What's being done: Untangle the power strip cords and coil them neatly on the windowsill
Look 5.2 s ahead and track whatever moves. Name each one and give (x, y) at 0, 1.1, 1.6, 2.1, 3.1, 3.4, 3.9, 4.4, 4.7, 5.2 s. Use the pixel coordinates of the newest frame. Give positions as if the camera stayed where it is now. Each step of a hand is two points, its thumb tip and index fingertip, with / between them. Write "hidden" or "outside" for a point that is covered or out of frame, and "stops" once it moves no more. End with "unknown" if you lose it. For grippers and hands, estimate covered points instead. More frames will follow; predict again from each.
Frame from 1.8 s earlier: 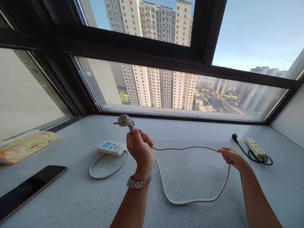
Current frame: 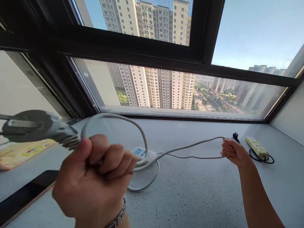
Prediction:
white power strip with grey cord: (144, 156) (171, 160) (165, 179) (202, 167) (202, 158) (205, 155) (201, 160) (211, 170) (207, 167) (204, 170)
left hand: (91, 139)/(97, 168) (152, 131)/(155, 150) unknown
right hand: (224, 139)/(232, 149) (183, 164)/(181, 159) (167, 187)/(172, 190) (225, 143)/(226, 151) (178, 188)/(196, 180) (181, 180)/(197, 180) (173, 194)/(184, 187) (207, 143)/(209, 152) (214, 136)/(208, 142) (210, 148)/(189, 151)

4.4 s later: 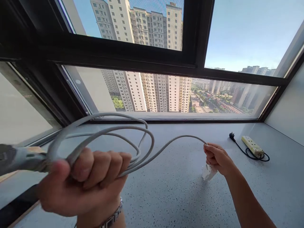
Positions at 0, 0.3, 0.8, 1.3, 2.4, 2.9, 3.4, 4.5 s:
white power strip with grey cord: (209, 172) (203, 169) (201, 173) (197, 194) (191, 184) (193, 197) (190, 194) (191, 197)
right hand: (203, 145)/(206, 153) (209, 138)/(204, 144) (205, 150)/(185, 154) (209, 142)/(205, 136) (199, 145)/(203, 155) (198, 151)/(199, 161) (197, 148)/(197, 159) (208, 160)/(200, 163)

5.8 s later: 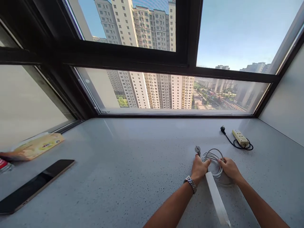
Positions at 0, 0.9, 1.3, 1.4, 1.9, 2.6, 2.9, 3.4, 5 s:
white power strip with grey cord: (215, 193) (217, 196) (220, 159) (217, 178) (224, 174) (258, 159) (256, 158) (254, 157) hidden
right hand: (217, 159)/(218, 164) (219, 158)/(219, 151) (216, 176)/(218, 162) (207, 184)/(212, 168) (221, 176)/(215, 164) (266, 169)/(260, 162) (253, 174)/(249, 162) (238, 165)/(236, 162) unknown

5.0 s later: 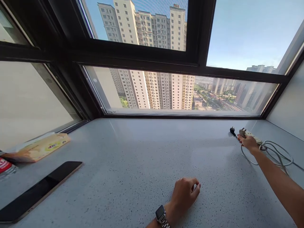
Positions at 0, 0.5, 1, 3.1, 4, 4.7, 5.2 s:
white power strip with grey cord: hidden (277, 158) (272, 157) (271, 158) (258, 166) (260, 164) (265, 164)
yellow power strip with black cord: (253, 138) (253, 138) (248, 140) (219, 144) (247, 138) (248, 140) (249, 142)
left hand: (199, 184)/(199, 188) (199, 184)/(199, 189) (200, 185)/(200, 188) (170, 157)/(169, 154) (133, 157)/(134, 156) (206, 148)/(203, 131) (227, 118)/(223, 125)

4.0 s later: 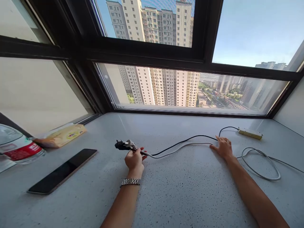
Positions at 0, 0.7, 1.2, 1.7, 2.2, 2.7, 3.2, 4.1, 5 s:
white power strip with grey cord: (260, 163) (262, 160) (267, 160) (277, 158) outside outside outside (265, 182) (260, 185)
yellow power strip with black cord: (250, 134) (249, 136) (250, 138) (252, 145) (235, 147) (234, 148) (235, 147) (229, 143) (230, 145)
left hand: (140, 149)/(141, 147) (209, 143)/(207, 127) (231, 115)/(226, 122) (229, 83)/(223, 89) (209, 119)/(202, 124) (250, 174)/(224, 170) (200, 163)/(208, 167) (181, 161)/(181, 155) (180, 163)/(177, 170)
right hand: (211, 143)/(214, 137) (217, 137)/(220, 143) (224, 130)/(220, 132) (189, 157)/(189, 165) (245, 158)/(246, 162) (239, 120)/(237, 120) (218, 134)/(207, 137) (202, 160)/(201, 162) (213, 152)/(212, 159)

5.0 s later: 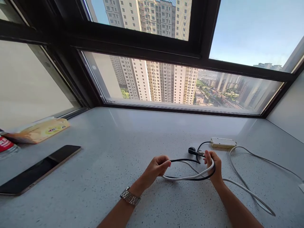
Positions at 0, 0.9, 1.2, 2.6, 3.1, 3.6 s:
white power strip with grey cord: (249, 184) (249, 183) (248, 183) (252, 184) outside outside
yellow power strip with black cord: (223, 144) (223, 143) (223, 143) (222, 150) stops
left hand: (171, 161)/(168, 168) (173, 162)/(169, 175) (179, 170)/(173, 180) unknown
right hand: (206, 151)/(204, 157) (209, 148)/(205, 145) (201, 152)/(194, 154) (207, 155)/(203, 154) (207, 158)/(202, 159) (202, 159)/(195, 161)

